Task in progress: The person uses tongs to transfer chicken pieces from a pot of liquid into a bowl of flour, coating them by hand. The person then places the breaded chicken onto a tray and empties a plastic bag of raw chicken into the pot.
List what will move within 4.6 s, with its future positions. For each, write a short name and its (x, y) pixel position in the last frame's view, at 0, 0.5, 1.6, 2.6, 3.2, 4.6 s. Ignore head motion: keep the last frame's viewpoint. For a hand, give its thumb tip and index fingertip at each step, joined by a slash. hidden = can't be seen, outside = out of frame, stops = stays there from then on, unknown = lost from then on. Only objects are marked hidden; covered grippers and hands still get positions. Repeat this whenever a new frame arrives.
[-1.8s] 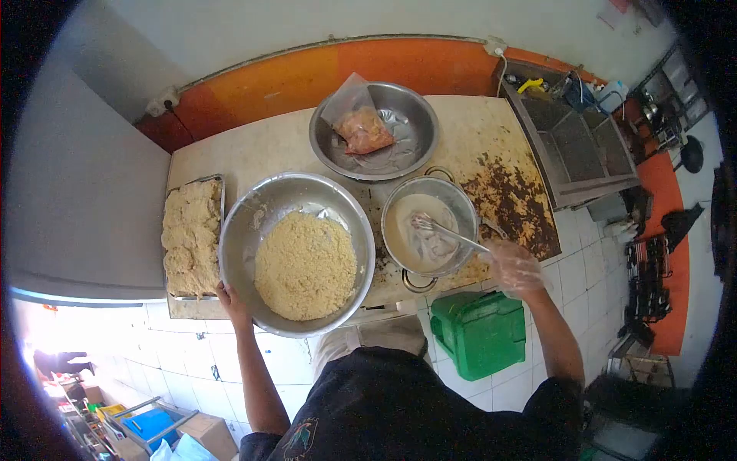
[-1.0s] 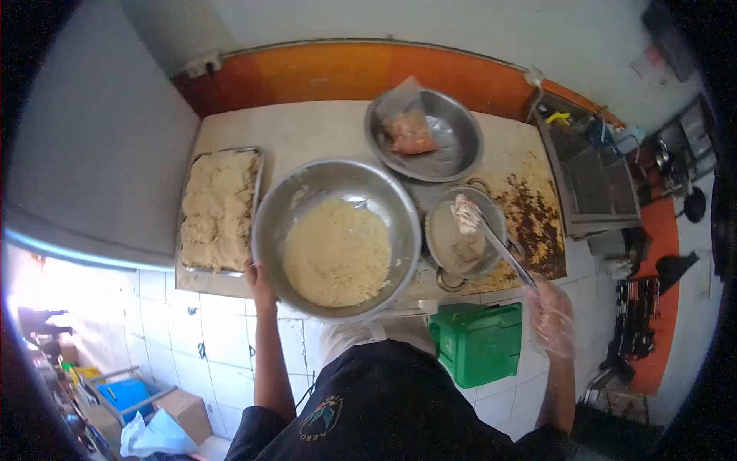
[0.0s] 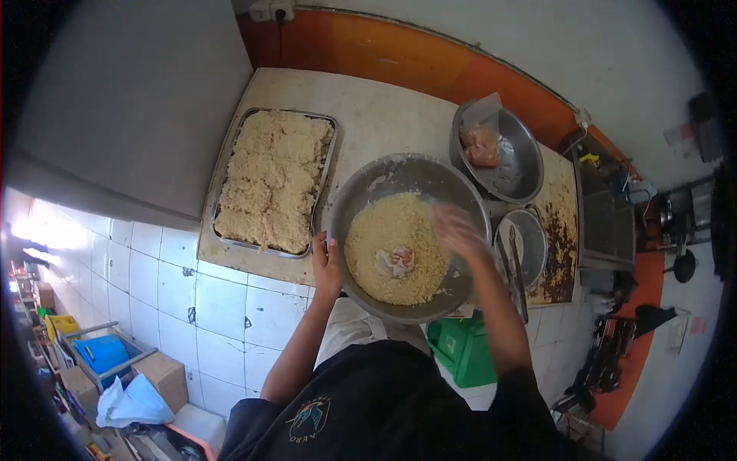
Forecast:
chicken piece: (395, 260) hidden hidden hidden hidden (419, 234)
right hand: (444, 227)/(437, 214) (367, 243)/(363, 233) (378, 241)/(391, 208) (418, 264)/(415, 246) (421, 251)/(427, 242) (427, 230)/(428, 217)

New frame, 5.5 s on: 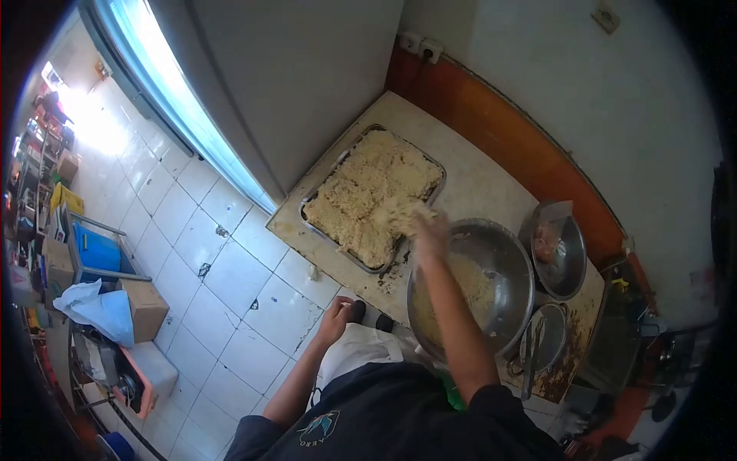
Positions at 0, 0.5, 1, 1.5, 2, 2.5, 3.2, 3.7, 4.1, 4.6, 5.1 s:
metal tongs: (532, 355) (532, 355) (532, 355) (541, 351) (556, 366) (556, 360) (549, 362) (558, 362) (557, 367) (523, 349) (540, 348)
chicken piece: (402, 216) (386, 210) (390, 217) hidden hidden hidden hidden hidden hidden hidden hidden
chicken piece: hidden hidden hidden hidden (519, 349) (519, 337) (520, 337) (530, 329) (533, 329) (429, 306) (429, 306)
left hand: (348, 305)/(352, 301) (321, 319)/(324, 312) (376, 300)/(377, 292) (407, 284)/(401, 269) (413, 287)/(405, 274) (412, 289)/(405, 277) (408, 287)/(402, 275) (416, 288)/(409, 276) stops
right hand: (416, 216)/(436, 210) (380, 207)/(400, 189) (509, 278)/(509, 269) (540, 377)/(543, 375) (562, 391)/(566, 383) (561, 382)/(563, 380) (559, 385)/(559, 386) (566, 385)/(564, 384) (565, 391)/(563, 390) (550, 381)/(549, 377) (546, 341)/(549, 340)

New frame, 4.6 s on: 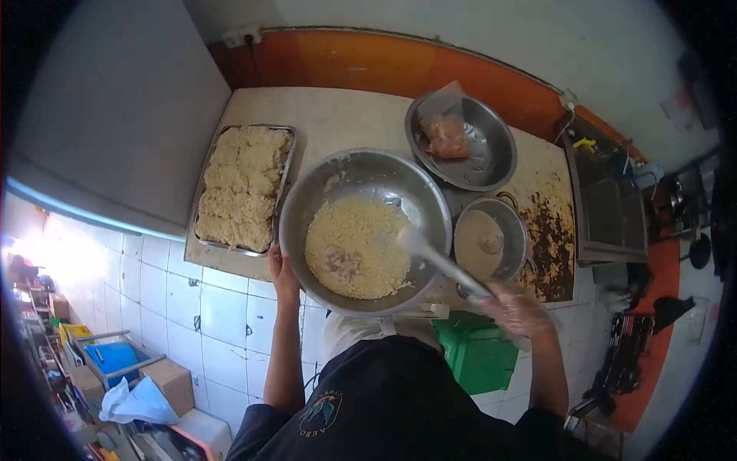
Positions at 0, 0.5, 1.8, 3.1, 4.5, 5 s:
metal tongs: (449, 269) (483, 257) (490, 265) stops
chicken piece: (342, 262) (342, 262) hidden hidden hidden (375, 250)
right hand: (484, 302)/(491, 293) (469, 248)/(477, 245) (368, 256)/(370, 245) (343, 250)/(349, 229) (358, 251)/(367, 236) (371, 250)/(373, 237)

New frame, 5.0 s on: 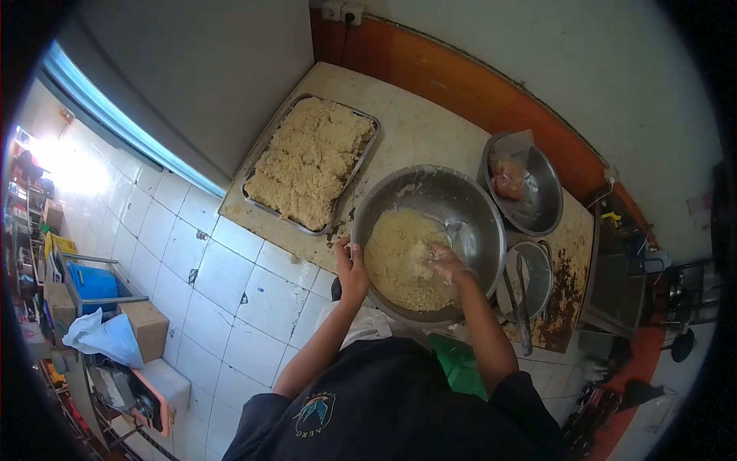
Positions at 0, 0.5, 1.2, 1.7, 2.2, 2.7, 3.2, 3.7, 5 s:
metal tongs: (519, 303) (519, 303) (519, 303) (519, 303) (519, 303) (529, 293) (547, 303) (529, 303) (524, 295)
large steel bowl of flour: (428, 247) (428, 245) (427, 245) (427, 245) (427, 245) (436, 248) (454, 248) (452, 248) (440, 247)
chicken piece: (421, 260) (431, 235) (277, 185) (254, 182) (265, 182) hidden hidden hidden hidden
left hand: (355, 245)/(352, 240) (357, 236)/(354, 230) (281, 282)/(287, 278) (271, 295)/(275, 288) (322, 271)/(322, 265) (349, 228)/(346, 221) (357, 243)/(358, 238) (355, 242)/(356, 236) (349, 234)/(351, 236)
right hand: (422, 259)/(425, 247) (453, 237)/(458, 221) (271, 185)/(287, 171) (241, 186)/(238, 158) (447, 240)/(450, 235) (539, 327)/(537, 322) (552, 334)/(563, 319) (543, 328)/(543, 324) (523, 324)/(524, 325)

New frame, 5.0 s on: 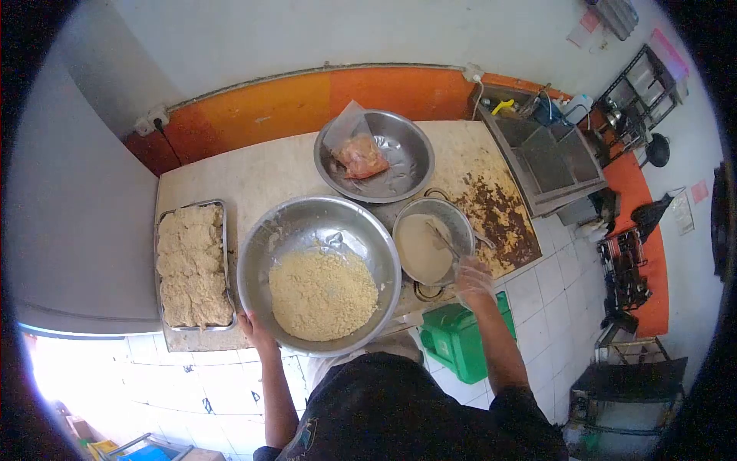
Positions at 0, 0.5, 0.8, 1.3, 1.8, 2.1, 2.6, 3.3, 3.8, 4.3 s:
metal tongs: (449, 247) (457, 255) (498, 241) (460, 262) (491, 247) (451, 262) (354, 319) (420, 259) (430, 270) (430, 270)
large steel bowl of flour: (319, 275) (318, 276) (319, 275) (316, 276) (317, 276) (314, 276) (306, 277) (280, 282) stops
chicken piece: hidden (433, 216) (466, 191) (428, 227) (445, 202) (415, 230) (261, 297) (227, 307) (227, 307) hidden
left hand: (249, 313)/(254, 311) (246, 309)/(252, 309) (249, 307)/(253, 305) (246, 307)/(250, 303) (246, 309)/(252, 307) (247, 308)/(250, 307) (246, 306)/(249, 303) (226, 302)/(237, 310) (232, 312)/(243, 318) (236, 316)/(247, 322)
right hand: (467, 272)/(470, 272) (463, 281)/(463, 278) (510, 283)/(508, 274) (472, 296)/(477, 293) (503, 294)/(504, 290) (463, 301)/(466, 304) (389, 351)/(395, 346) (432, 285)/(440, 278) (335, 274)/(336, 264) (299, 259)/(299, 255)

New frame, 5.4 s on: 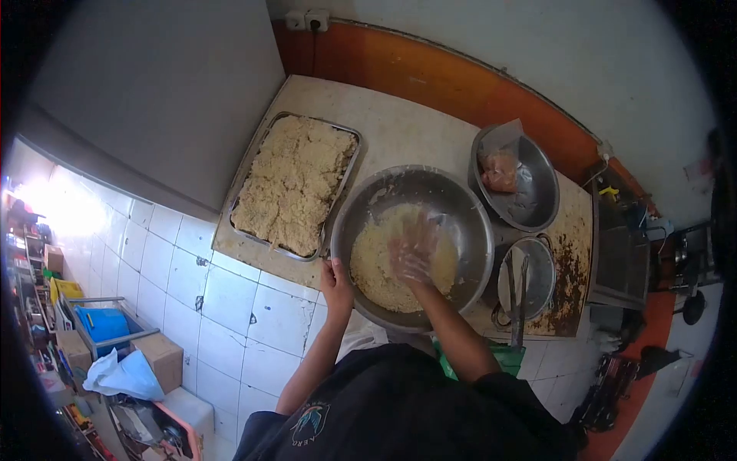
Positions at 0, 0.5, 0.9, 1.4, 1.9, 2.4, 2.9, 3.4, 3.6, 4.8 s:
chicken piece: hidden hidden (395, 271) hidden hidden hidden hidden hidden hidden (381, 262)
right hand: (390, 241)/(408, 216) (404, 264)/(421, 247) (413, 275)/(415, 257) (362, 258)/(358, 250) (393, 261)/(402, 234) (423, 243)/(431, 231) (405, 226)/(421, 206) (387, 242)/(406, 218) (410, 246)/(424, 231) (444, 249)/(452, 232)

